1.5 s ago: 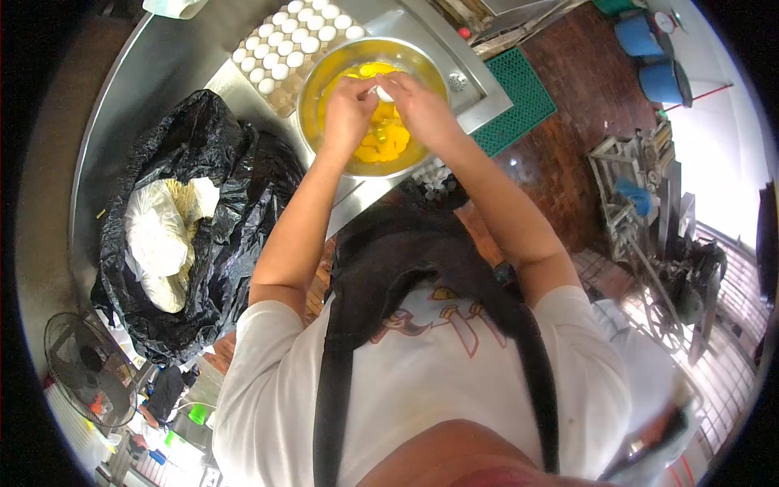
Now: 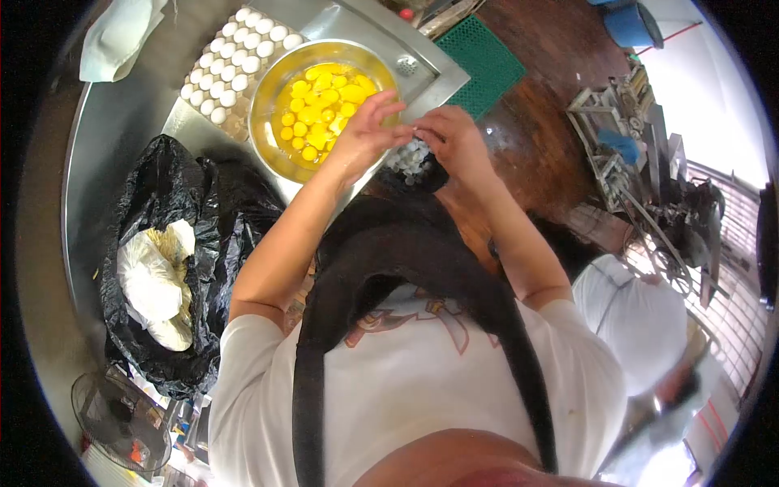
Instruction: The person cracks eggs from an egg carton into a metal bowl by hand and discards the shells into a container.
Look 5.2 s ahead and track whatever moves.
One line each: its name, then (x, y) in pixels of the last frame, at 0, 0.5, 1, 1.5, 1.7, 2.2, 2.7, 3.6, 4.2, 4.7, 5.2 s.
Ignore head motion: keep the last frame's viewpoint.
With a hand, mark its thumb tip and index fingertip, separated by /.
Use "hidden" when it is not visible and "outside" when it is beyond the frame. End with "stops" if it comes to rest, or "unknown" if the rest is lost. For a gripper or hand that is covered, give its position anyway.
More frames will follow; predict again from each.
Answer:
white egg: hidden hidden hidden hidden hidden hidden (237, 32) (365, 66) (412, 84) (362, 109) (350, 114)
left hand: (395, 140)/(395, 92) (414, 160)/(431, 110) (417, 168)/(441, 113) (415, 170)/(441, 116) (404, 165)/(423, 106) (392, 170)/(403, 108) (246, 41)/(248, 25) (361, 73)/(359, 53) (354, 109)/(352, 99) (359, 121)/(358, 100) (347, 125)/(340, 106)
right hand: (423, 132)/(420, 124) (452, 159)/(452, 153) (447, 161)/(445, 148) (446, 158)/(448, 153) (450, 163)/(454, 157) (446, 168)/(448, 160) (443, 159)/(445, 147) (404, 119)/(418, 78) (413, 93)/(409, 72) (364, 112)/(357, 97) (353, 129)/(349, 102)

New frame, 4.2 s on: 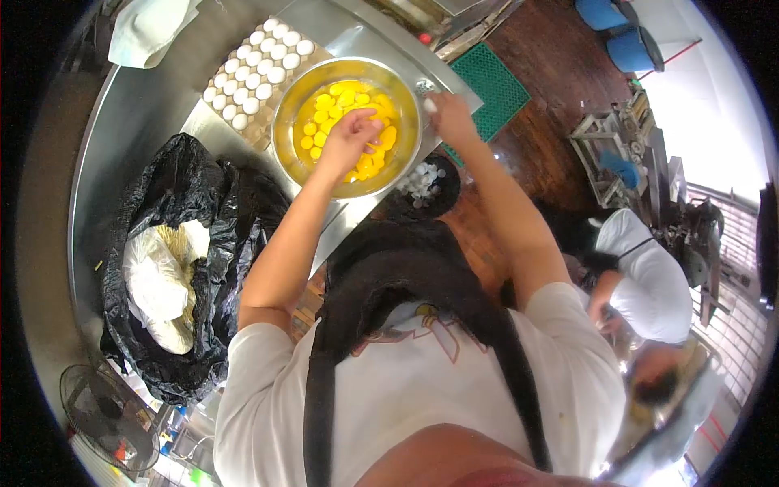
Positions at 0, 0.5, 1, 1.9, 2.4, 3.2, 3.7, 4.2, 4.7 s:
white egg: (431, 106) (389, 125) (375, 129) (385, 112) hidden hidden hidden hidden hidden
white egg: (263, 91) (263, 91) (263, 91) (263, 91) (263, 91) (425, 110) (430, 102) (378, 125) (367, 120)
left hand: (379, 124)/(376, 115) (385, 135)/(384, 116) (373, 139)/(366, 121) (371, 128)/(355, 83) (265, 96)/(261, 86) (402, 120)/(395, 110) (378, 133)/(376, 121) (376, 136)/(371, 118) (361, 132)/(357, 112)
right hand: (432, 114)/(428, 94) (392, 126)/(384, 113) (378, 143)/(374, 118) (386, 131)/(380, 94) (446, 184)/(455, 172) (422, 121)/(426, 94) (429, 102)/(432, 86) (380, 138)/(374, 115) (375, 132)/(363, 105)

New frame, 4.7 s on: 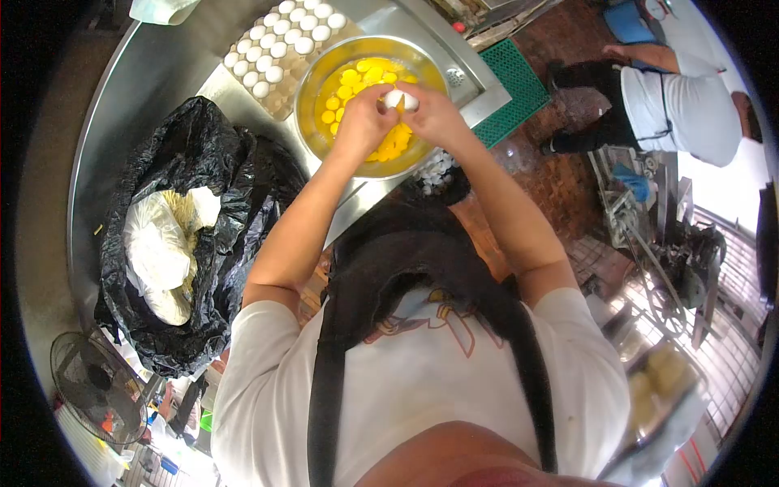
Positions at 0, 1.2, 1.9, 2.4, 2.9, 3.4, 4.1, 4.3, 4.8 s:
white egg: (400, 100) (453, 125) hidden hidden hidden hidden hidden hidden hidden
left hand: (392, 111)/(390, 90) (328, 86)/(321, 73) (311, 105)/(302, 92) (316, 103)/(307, 90) (326, 99)/(318, 83) (345, 102)/(337, 85) (342, 99)/(333, 84) (280, 79)/(268, 70) (273, 79)/(272, 70)
right hand: (406, 113)/(397, 84) (444, 129)/(449, 120) (388, 111)/(387, 112) (390, 113)/(392, 114) (414, 116)/(420, 117) (478, 165)/(478, 164) (488, 167)/(487, 160) (478, 141)/(482, 133) (409, 128)/(404, 118)

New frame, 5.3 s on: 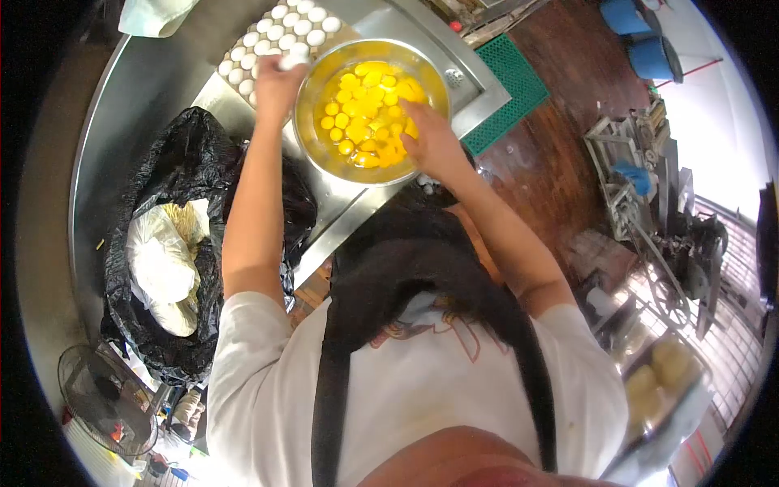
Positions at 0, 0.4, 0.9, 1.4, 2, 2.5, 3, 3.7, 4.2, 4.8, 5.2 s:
white egg: (292, 62) (446, 98) (464, 85) (404, 113) (392, 113) (446, 107) hidden hidden hidden hidden hidden
white egg: (257, 98) (257, 98) (257, 98) (257, 98) (257, 98) (257, 98) (256, 93) (467, 92) (442, 104) (397, 115) (392, 112)
left hand: (303, 69)/(284, 61) (431, 103)/(422, 87) (399, 116)/(389, 97) (401, 126)/(395, 109) (384, 124)/(380, 103) (360, 92)/(351, 69) (258, 96)/(253, 89) (411, 115)/(401, 99) (409, 117)/(402, 99) (395, 125)/(386, 107) (390, 122)/(380, 104)
right hand: (405, 136)/(405, 103) (438, 110)/(447, 79) (456, 92)/(459, 70) (408, 131)/(398, 101) (397, 129)/(388, 101) (446, 122)/(441, 91) (469, 176)/(469, 154) (455, 101)/(463, 78) (440, 90)/(436, 86) (398, 131)/(396, 103) (398, 125)/(393, 102)

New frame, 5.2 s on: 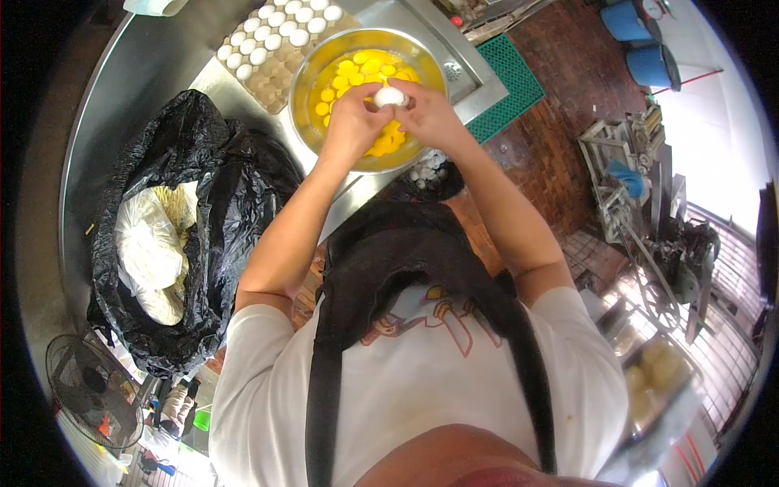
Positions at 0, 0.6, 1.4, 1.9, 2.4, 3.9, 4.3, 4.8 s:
white egg: (389, 97) (382, 82) (459, 148) (478, 170) hidden hidden hidden hidden
white egg: (298, 38) (298, 38) (298, 38) (298, 38) (298, 38) (333, 22) (469, 88) (462, 83)
left hand: (388, 107)/(378, 89) (373, 89)/(373, 67) (452, 153)/(448, 134) (470, 171)/(467, 158) (488, 181)/(487, 148) (341, 31)/(334, 26) (436, 82)/(436, 82) (409, 89)/(408, 83)
right hand: (396, 111)/(391, 88) (414, 103)/(400, 71) (468, 162)/(468, 134) (487, 165)/(495, 145) (496, 177)/(488, 170) (476, 119)/(490, 92) (459, 96)/(472, 72) (453, 83)/(454, 74)

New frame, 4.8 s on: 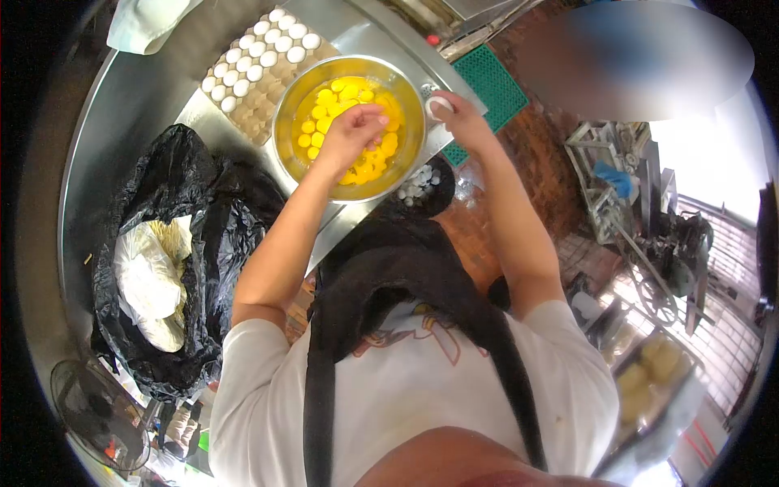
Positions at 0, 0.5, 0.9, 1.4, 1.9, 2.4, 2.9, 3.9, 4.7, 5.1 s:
white egg: (438, 107) (372, 113) (361, 111) (433, 141) hidden hidden hidden hidden hidden hidden
white egg: (296, 54) (296, 54) (296, 54) (296, 54) (297, 52) (434, 106) (432, 101) (370, 109) hidden hidden
left hand: (385, 120)/(385, 113) (364, 125)/(363, 109) (356, 124)/(348, 98) (310, 73)/(299, 57) (303, 56)/(298, 44) (426, 105)/(417, 90) (398, 119)/(391, 96) (365, 122)/(359, 89) (311, 45)/(318, 32) (307, 48)/(315, 31)
right hand: (429, 109)/(430, 99) (371, 123)/(371, 102) (374, 124)/(359, 90) (435, 154)/(429, 133) (460, 180)/(466, 164) (433, 121)/(436, 91) (433, 105)/(430, 93) (384, 123)/(371, 93) (448, 178)/(455, 161) (447, 134)/(453, 116)

